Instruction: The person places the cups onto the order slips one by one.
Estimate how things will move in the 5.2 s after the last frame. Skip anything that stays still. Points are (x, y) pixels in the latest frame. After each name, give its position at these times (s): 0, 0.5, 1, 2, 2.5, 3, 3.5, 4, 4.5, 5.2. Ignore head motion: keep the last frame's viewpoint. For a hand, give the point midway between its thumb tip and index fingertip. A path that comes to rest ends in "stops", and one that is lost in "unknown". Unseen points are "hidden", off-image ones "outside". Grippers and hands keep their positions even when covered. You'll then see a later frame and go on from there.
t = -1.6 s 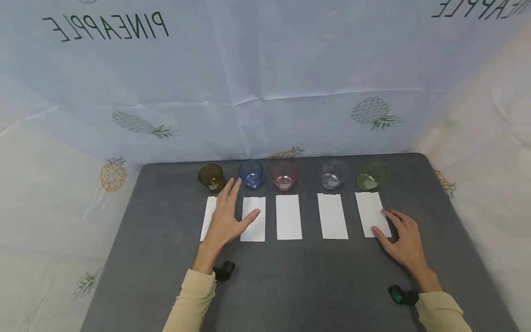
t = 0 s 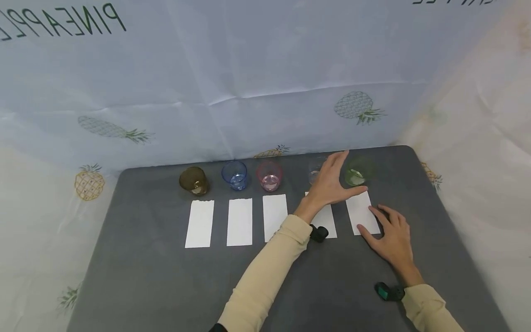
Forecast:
green glass cup: (358, 172) (358, 172) (364, 171) (366, 170) (370, 176) (371, 187) (369, 197) (370, 204) stops
left hand: (360, 169) (370, 168) (364, 166) (370, 167) (373, 176) (374, 187) (373, 197) (374, 204) stops

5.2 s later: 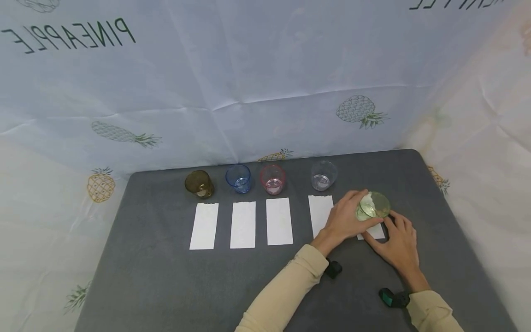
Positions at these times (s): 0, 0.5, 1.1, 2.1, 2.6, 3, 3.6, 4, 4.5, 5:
left hand: (378, 206) (377, 205) (375, 205) (337, 176) (329, 170) stops
right hand: (375, 226) (374, 226) (380, 224) (375, 210) (330, 219) stops

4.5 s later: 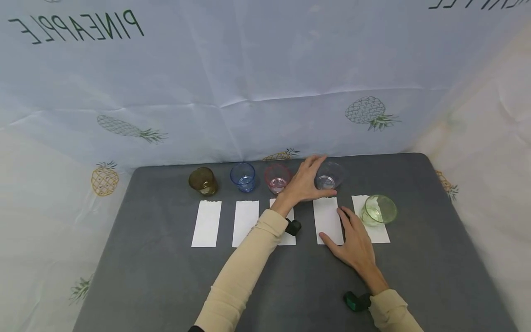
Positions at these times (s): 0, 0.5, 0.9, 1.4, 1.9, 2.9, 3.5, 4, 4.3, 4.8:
clear glass cup: (329, 175) (329, 175) (330, 176) (331, 175) (329, 181) (333, 194) (331, 199) (332, 205) (332, 208) (331, 211)
left hand: (333, 174) (333, 174) (333, 173) (334, 174) (334, 179) (338, 193) (336, 198) (338, 203) (339, 206) (337, 210)

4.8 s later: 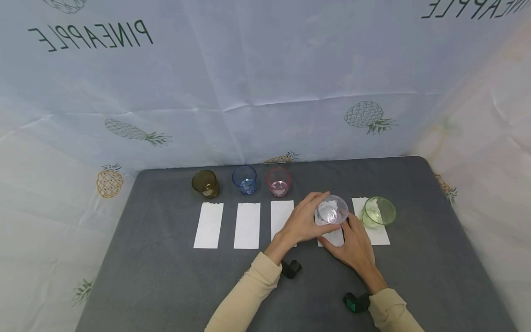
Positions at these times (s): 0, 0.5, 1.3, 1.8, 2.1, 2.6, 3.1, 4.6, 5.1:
left hand: (337, 210) (336, 213) (335, 214) (337, 214) (337, 214) (337, 214) (336, 214) (321, 201) (298, 187)
right hand: (329, 227) (330, 226) (332, 227) (332, 226) (332, 226) (332, 226) (331, 226) (336, 220) (307, 222)

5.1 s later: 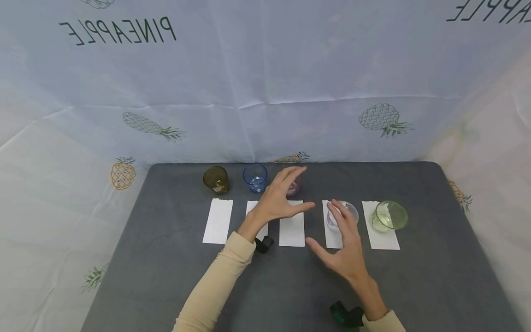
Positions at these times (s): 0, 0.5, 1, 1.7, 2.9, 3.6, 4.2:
left hand: (311, 187) (298, 180) (295, 178) stops
right hand: (318, 222) (292, 228) stops

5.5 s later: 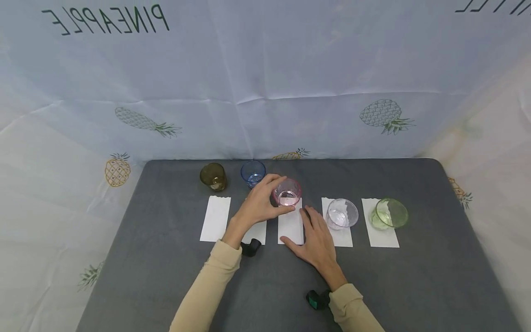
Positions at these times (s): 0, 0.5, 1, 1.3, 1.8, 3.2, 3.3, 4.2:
pink glass cup: (287, 193) (288, 201) (289, 210) stops
left hand: (290, 194) (292, 203) (293, 213) stops

